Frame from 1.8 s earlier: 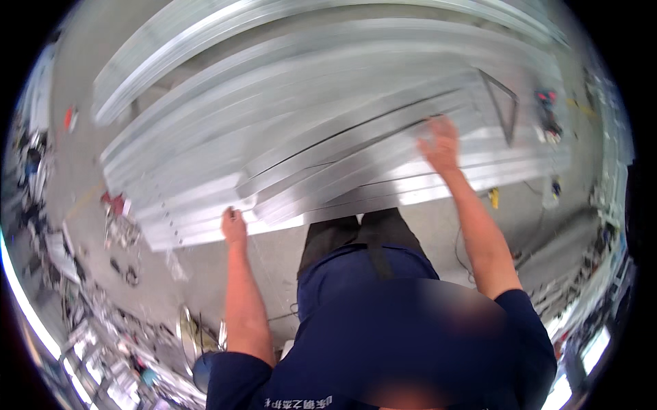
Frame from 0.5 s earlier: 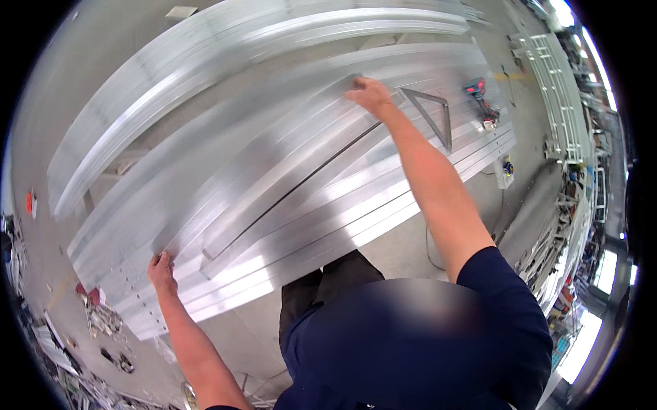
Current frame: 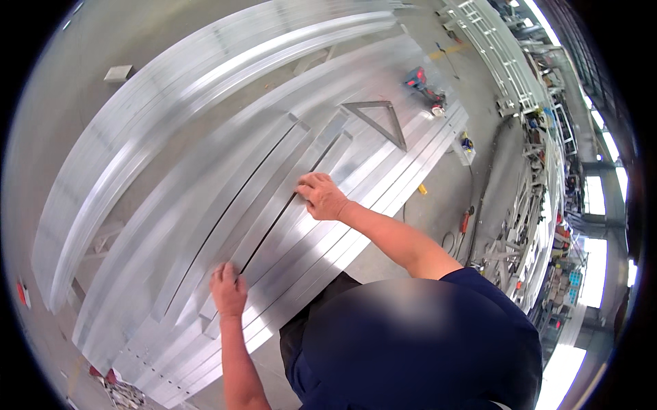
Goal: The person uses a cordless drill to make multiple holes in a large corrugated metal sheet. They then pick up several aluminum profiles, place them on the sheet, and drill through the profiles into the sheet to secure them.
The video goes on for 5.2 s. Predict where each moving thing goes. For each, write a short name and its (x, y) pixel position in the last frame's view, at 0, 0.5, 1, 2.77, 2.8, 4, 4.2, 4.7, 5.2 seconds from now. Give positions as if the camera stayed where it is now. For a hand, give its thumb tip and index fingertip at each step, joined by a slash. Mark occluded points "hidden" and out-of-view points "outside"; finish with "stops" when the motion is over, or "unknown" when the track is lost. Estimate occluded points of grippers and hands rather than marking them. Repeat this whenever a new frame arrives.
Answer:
left hand: (233, 280)/(223, 264) (241, 262)/(237, 237) (237, 269)/(235, 250) (288, 281)/(267, 261) (286, 283)/(263, 266) (458, 183)/(453, 178) (478, 170)/(474, 167) (495, 160)/(491, 159) (511, 170)/(508, 169)
right hand: (308, 200)/(297, 189) (307, 197)/(297, 195) (344, 162)/(342, 136) (415, 300)/(418, 291) (410, 306)/(412, 297) (471, 275)/(466, 277) (479, 256)/(473, 259) (507, 222)/(504, 224) (532, 214)/(529, 218)

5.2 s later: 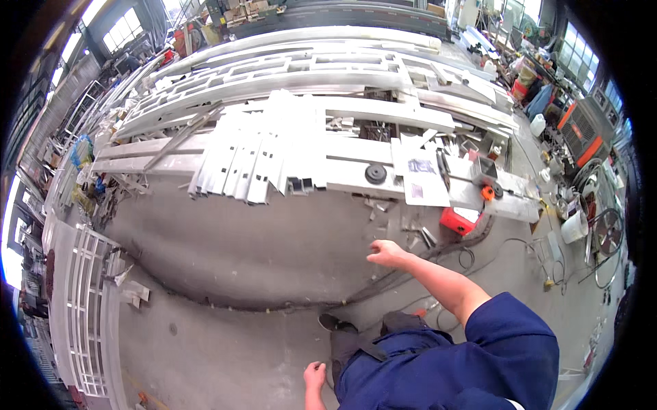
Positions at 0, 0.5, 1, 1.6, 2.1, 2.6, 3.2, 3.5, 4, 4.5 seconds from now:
pair of miter-cut aluminum tubes: (279, 149) (279, 149) (279, 149) (288, 142) (219, 173) (219, 183) (230, 177) (218, 183) (220, 199) (219, 261)
plain aluminum tube: hidden (309, 140) (339, 141) (333, 136) (333, 136) (333, 136) (333, 136) (333, 136) (333, 136) hidden
plain aluminum tube: hidden (319, 143) (319, 143) (320, 146) (328, 152) (335, 155) (335, 155) (335, 155) (335, 155) hidden
left hand: (324, 364)/(321, 362) (291, 347)/(287, 348) (287, 208)/(282, 208) (288, 169)/(268, 164) (245, 208)/(217, 206) (253, 222)/(224, 223) (257, 221)/(230, 217) (250, 225)/(221, 224) (266, 244)/(232, 249) (286, 284)/(259, 304)
right hand: (369, 258)/(371, 247) (289, 172)/(306, 154) (336, 170)/(347, 153) (320, 165)/(323, 152) (323, 160)/(322, 153) (309, 166)/(321, 151) (315, 168)/(324, 157) (297, 166)/(304, 156) (275, 159)/(292, 160) (299, 134)/(291, 144)

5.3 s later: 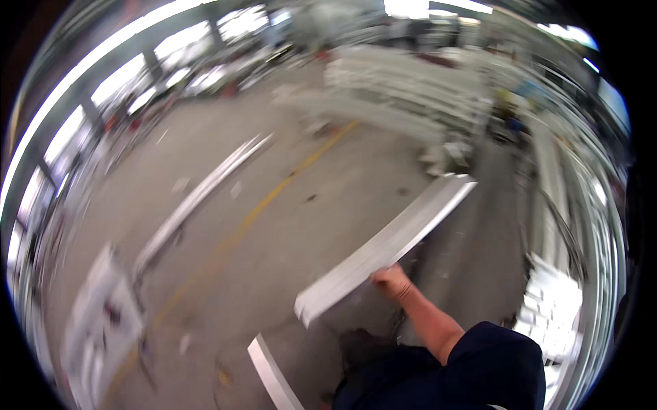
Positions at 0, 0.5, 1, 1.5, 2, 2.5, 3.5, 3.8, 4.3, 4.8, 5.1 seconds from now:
square aluminum tube: hidden (87, 356) (87, 356) (87, 356) (87, 356) (87, 356) (85, 350) (82, 343) stops
square aluminum tube: hidden (91, 361) (91, 361) (91, 361) (91, 361) (91, 361) (89, 354) (85, 348) stops
pair of miter-cut aluminum tubes: (277, 384) outside outside (141, 407) (94, 372) (92, 361) (91, 356) stops
pair of square aluminum tubes: (385, 249) (321, 185) (208, 304) (103, 303) (103, 336) (102, 353) (115, 374) (107, 368) stops
left hand: outside outside outside outside (111, 403)/(103, 397) (95, 387)/(91, 377) (93, 360)/(93, 359) (89, 353)/(89, 350) (93, 357)/(90, 349) stops
right hand: (375, 277)/(378, 275) (290, 241)/(288, 221) (216, 310)/(210, 290) (105, 318)/(106, 317) (93, 337)/(96, 334) (90, 354)/(96, 354) (102, 372)/(108, 375) (95, 366)/(102, 371) (99, 372)/(104, 376) stops

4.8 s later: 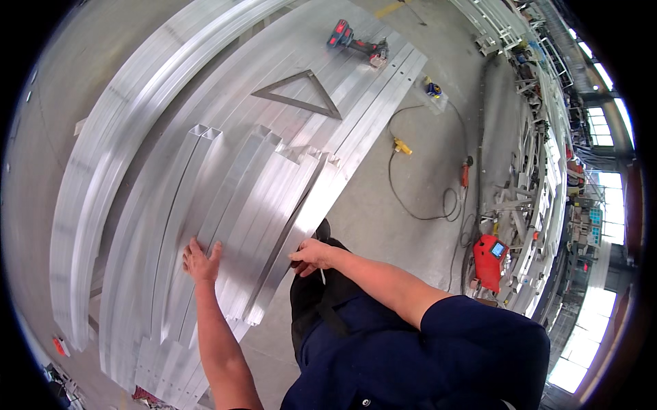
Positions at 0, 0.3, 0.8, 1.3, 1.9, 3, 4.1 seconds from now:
square aluminum tube: (208, 223) (215, 216) (215, 203) stops
square aluminum tube: (223, 231) (229, 223) (227, 209) stops
pair of square aluminum tubes: (280, 238) (281, 241) (276, 238) (276, 241) (276, 239) (269, 242) (266, 243)
left hand: (219, 247)/(193, 239) (217, 251)/(191, 244) (221, 238)/(198, 237) (222, 238)/(198, 236) (233, 239)/(211, 228) (295, 243)/(270, 216) (296, 240)/(270, 214)
right hand: (290, 258)/(291, 261) (284, 259)/(287, 263) (310, 179)/(305, 160) (305, 189)/(301, 170) (322, 185)/(322, 168) (293, 177)/(292, 163) (278, 164)/(280, 158)

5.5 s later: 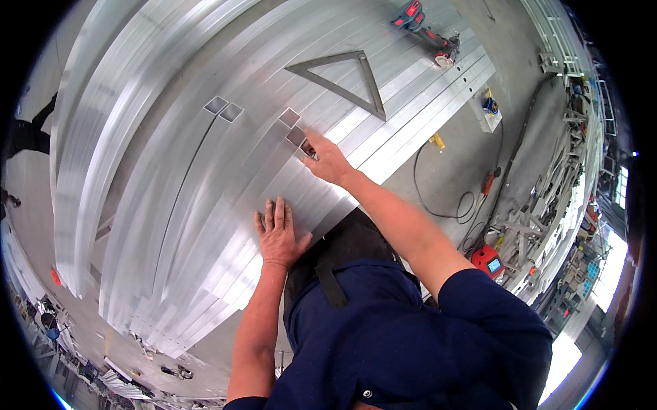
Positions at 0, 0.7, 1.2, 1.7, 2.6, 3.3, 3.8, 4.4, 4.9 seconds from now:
square aluminum tube: (226, 197) (226, 194) (227, 194) (225, 202) (225, 202) (224, 216) stops
left hand: (307, 236)/(286, 206) (257, 212)/(226, 201) (245, 200)/(217, 195) (248, 201)/(229, 191) (247, 202)/(231, 191) (243, 202)/(227, 192) (239, 202)/(224, 191) (238, 202)/(221, 193) (284, 253)/(267, 251)
right hand: (304, 158)/(300, 141) (304, 159)/(301, 147) (306, 149)/(303, 136) (297, 140)/(285, 134) (295, 130)/(294, 122) (294, 155)/(293, 140) (327, 175)/(330, 152) (375, 241)/(373, 242) (459, 140)/(460, 134)

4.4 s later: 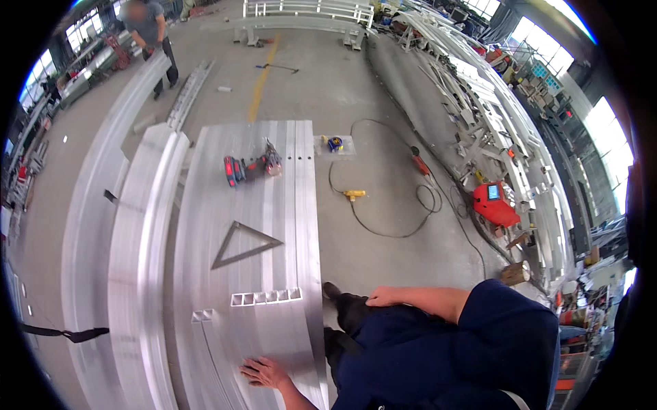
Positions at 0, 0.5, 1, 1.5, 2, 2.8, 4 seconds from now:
square aluminum tube: (225, 377) (225, 377) (225, 377) (225, 377) (223, 388) (243, 366) (269, 323)
left hand: (261, 359)/(247, 362) (318, 366)/(306, 373) (378, 348)/(382, 351) (344, 351)/(339, 356) (245, 392)/(234, 391) (267, 359)/(263, 351) (285, 335)/(275, 324)
right hand: (368, 305)/(372, 305) (347, 188)/(345, 184) (321, 163)/(321, 164) (341, 170)/(339, 171) (383, 223)/(382, 221) (316, 301)/(310, 288) (353, 320)/(347, 307)

